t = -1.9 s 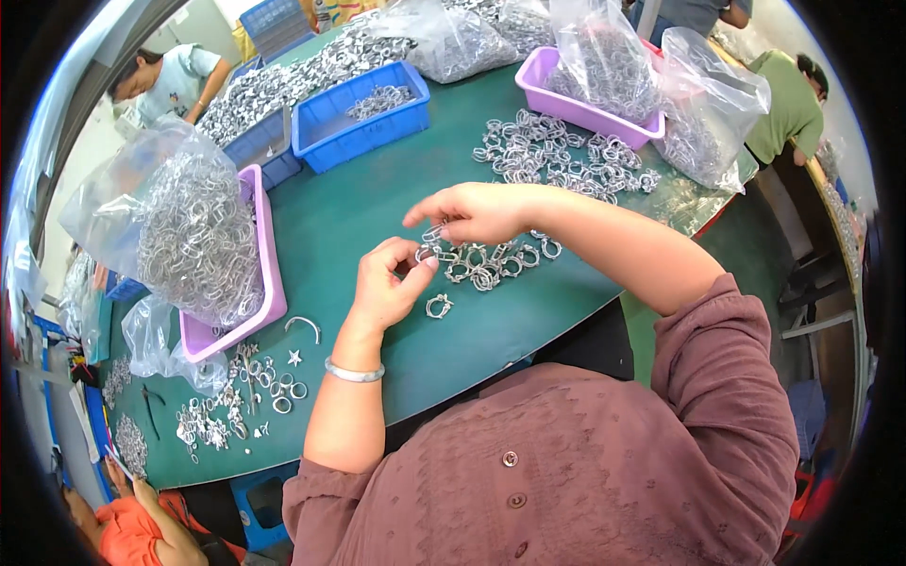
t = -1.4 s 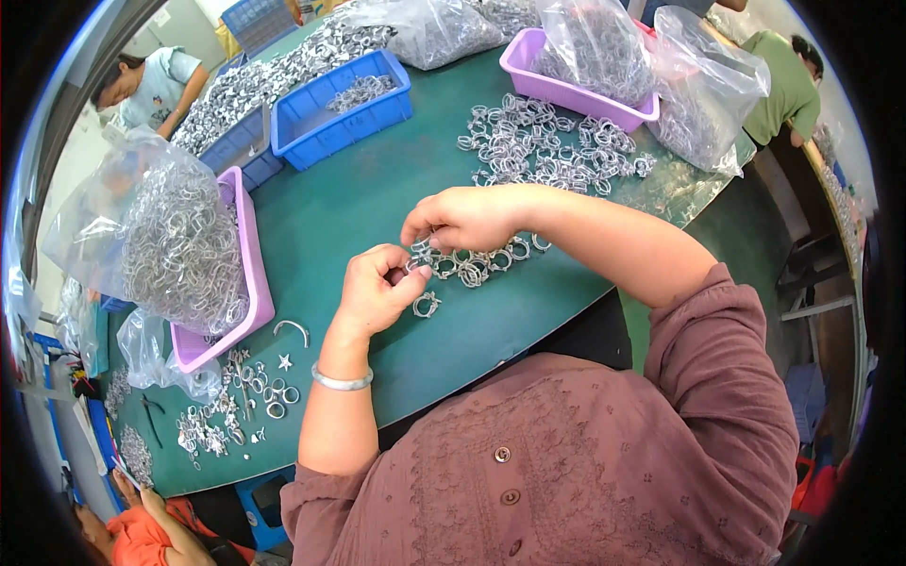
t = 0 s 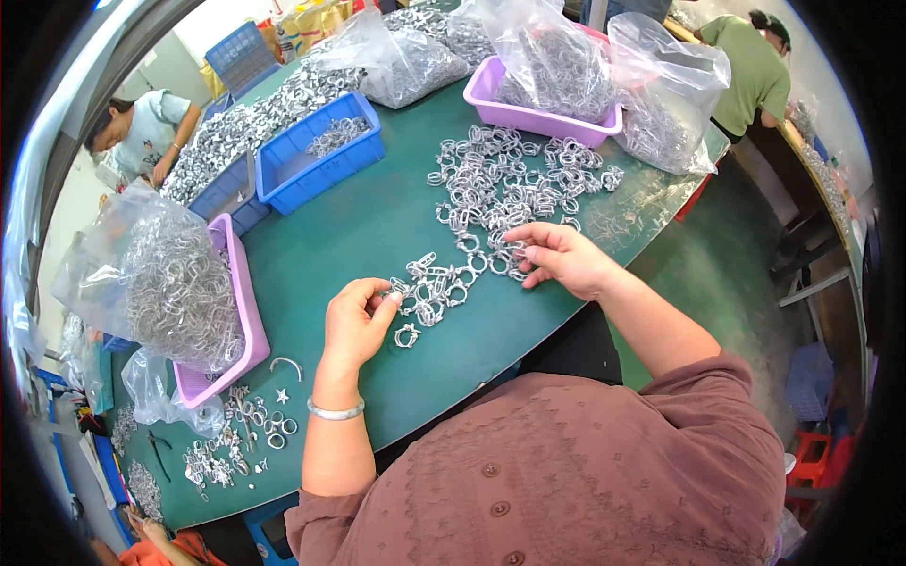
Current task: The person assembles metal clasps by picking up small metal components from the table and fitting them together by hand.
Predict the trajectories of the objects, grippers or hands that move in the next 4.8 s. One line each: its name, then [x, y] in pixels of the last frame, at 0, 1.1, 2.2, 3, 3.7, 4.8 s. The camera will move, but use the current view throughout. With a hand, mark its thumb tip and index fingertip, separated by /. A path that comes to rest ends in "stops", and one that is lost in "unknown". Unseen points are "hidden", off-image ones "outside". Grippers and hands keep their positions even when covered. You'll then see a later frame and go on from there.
silver ring clasp: [517, 253] [364, 261] stops
left hand: [393, 298]/[385, 288] [348, 277]/[356, 273] [350, 279]/[356, 269] [348, 274]/[355, 275] [347, 274]/[354, 272] [371, 282]/[344, 250]
right hand: [524, 254]/[505, 241] [379, 270]/[365, 250] [385, 266]/[377, 258] [383, 268]/[379, 259] [383, 263]/[378, 255] [386, 265]/[371, 231]

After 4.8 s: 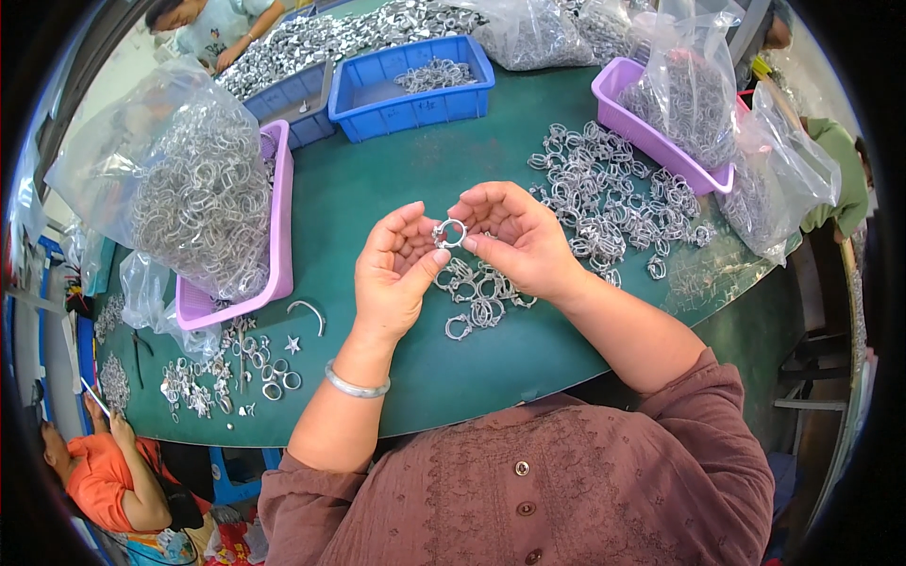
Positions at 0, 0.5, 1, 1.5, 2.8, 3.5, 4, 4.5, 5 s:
silver ring clasp: [449, 233] [423, 224] [408, 225] [408, 230] [428, 279] [425, 279] stops
silver ring clasp: hidden [480, 238] [481, 240] [468, 233] [457, 229] [452, 232] [449, 235] stops
left hand: [444, 254]/[423, 207] [406, 235]/[417, 211] [387, 229]/[413, 215] [389, 232]/[416, 213] [428, 238]/[441, 243] unknown
right hand: [470, 242]/[465, 197] [486, 215]/[472, 201] [489, 240]/[489, 232] [481, 234]/[480, 224] [474, 224]/[464, 214] [470, 232]/[468, 225] stops

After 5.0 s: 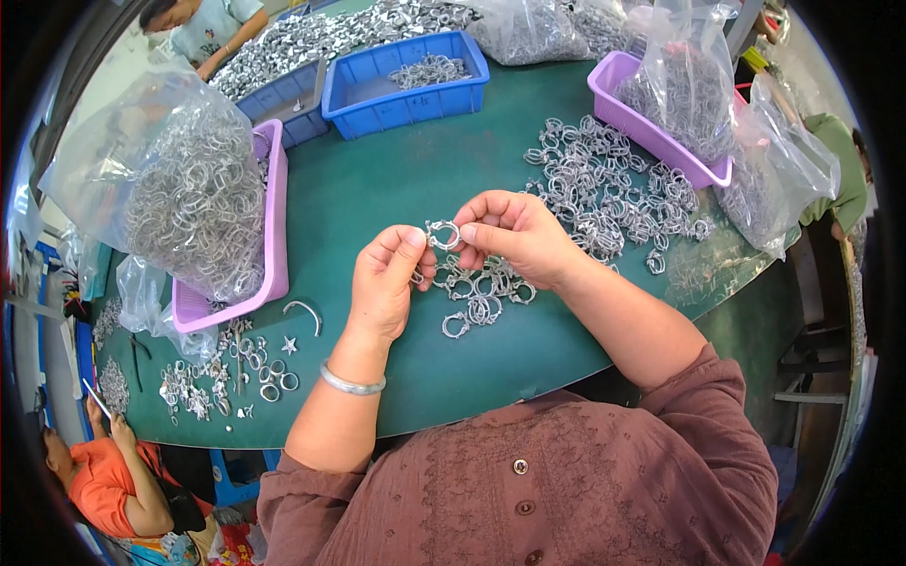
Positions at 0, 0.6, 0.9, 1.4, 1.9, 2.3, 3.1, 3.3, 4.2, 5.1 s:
silver ring clasp: [443, 235] [444, 229] [440, 235] [440, 235] [439, 235] [416, 230] [412, 261] [414, 261] [424, 265] [422, 266]
silver ring clasp: hidden hidden hidden hidden hidden [478, 230] [476, 235] [472, 229] [446, 237] [443, 234]
left hand: [417, 232]/[426, 242] [425, 237]/[429, 221] [426, 238]/[428, 219] [424, 239]/[427, 225] [422, 237]/[433, 216] [394, 228]/[417, 218] [410, 234]/[421, 223] [413, 230]/[425, 224] [420, 230]/[442, 239] [414, 226]/[439, 242]
right hand: [466, 228]/[458, 225] [463, 238]/[457, 227] [461, 244]/[460, 223] [462, 240]/[457, 226] [462, 244]/[461, 224] [480, 210]/[472, 198] [490, 238]/[484, 222] [487, 235]/[478, 213] [464, 254]/[455, 221] [462, 246]/[455, 223]

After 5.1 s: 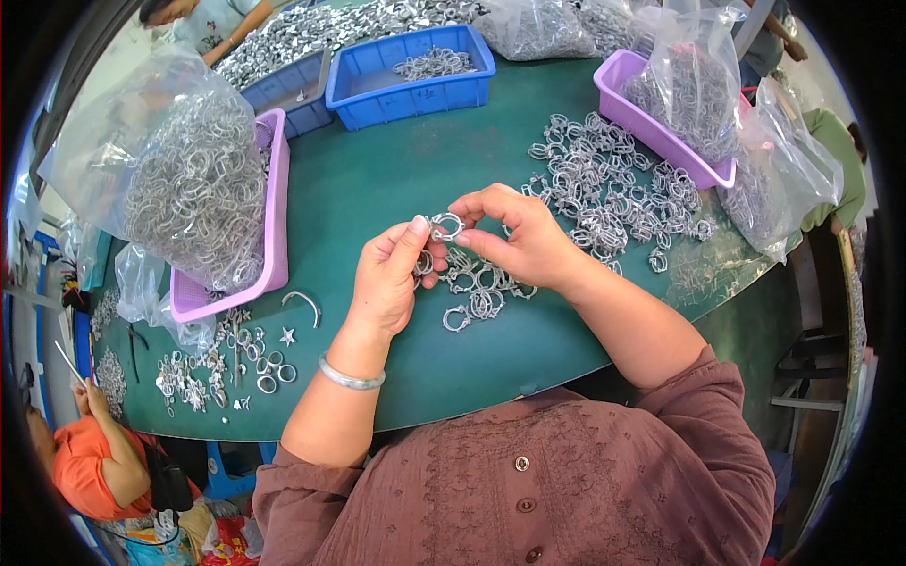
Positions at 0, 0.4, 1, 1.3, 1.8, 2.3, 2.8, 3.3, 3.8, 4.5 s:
silver ring clasp: [422, 265] [422, 263] [427, 266] [395, 272] [398, 275] [396, 268] [406, 274] [426, 274] [419, 269] hidden
silver ring clasp: [423, 258] [424, 256] [430, 257] [404, 254] [404, 257] [400, 250] [410, 260] [429, 267] [422, 260] hidden
silver ring clasp: [446, 226] [445, 225] [449, 230] [570, 123] hidden hidden hidden hidden hidden hidden
silver ring clasp: hidden hidden hidden [521, 203] [521, 203] [513, 199] [496, 196] [453, 230] stops
left hand: [416, 218]/[441, 235] [420, 219]/[443, 228] [422, 222]/[447, 221] [397, 225]/[413, 211] [404, 229]/[413, 210] [403, 218]/[414, 207] [416, 221]/[428, 214] [432, 225]/[455, 236] [416, 220]/[443, 230] unknown
right hand: [465, 238]/[458, 216] [466, 234]/[459, 210] [470, 241]/[463, 217] [593, 146]/[600, 127] [811, 128]/[817, 116] [529, 199]/[520, 185] [498, 206]/[499, 192] [466, 247]/[457, 205] [469, 244]/[463, 213] [470, 242]/[462, 212]

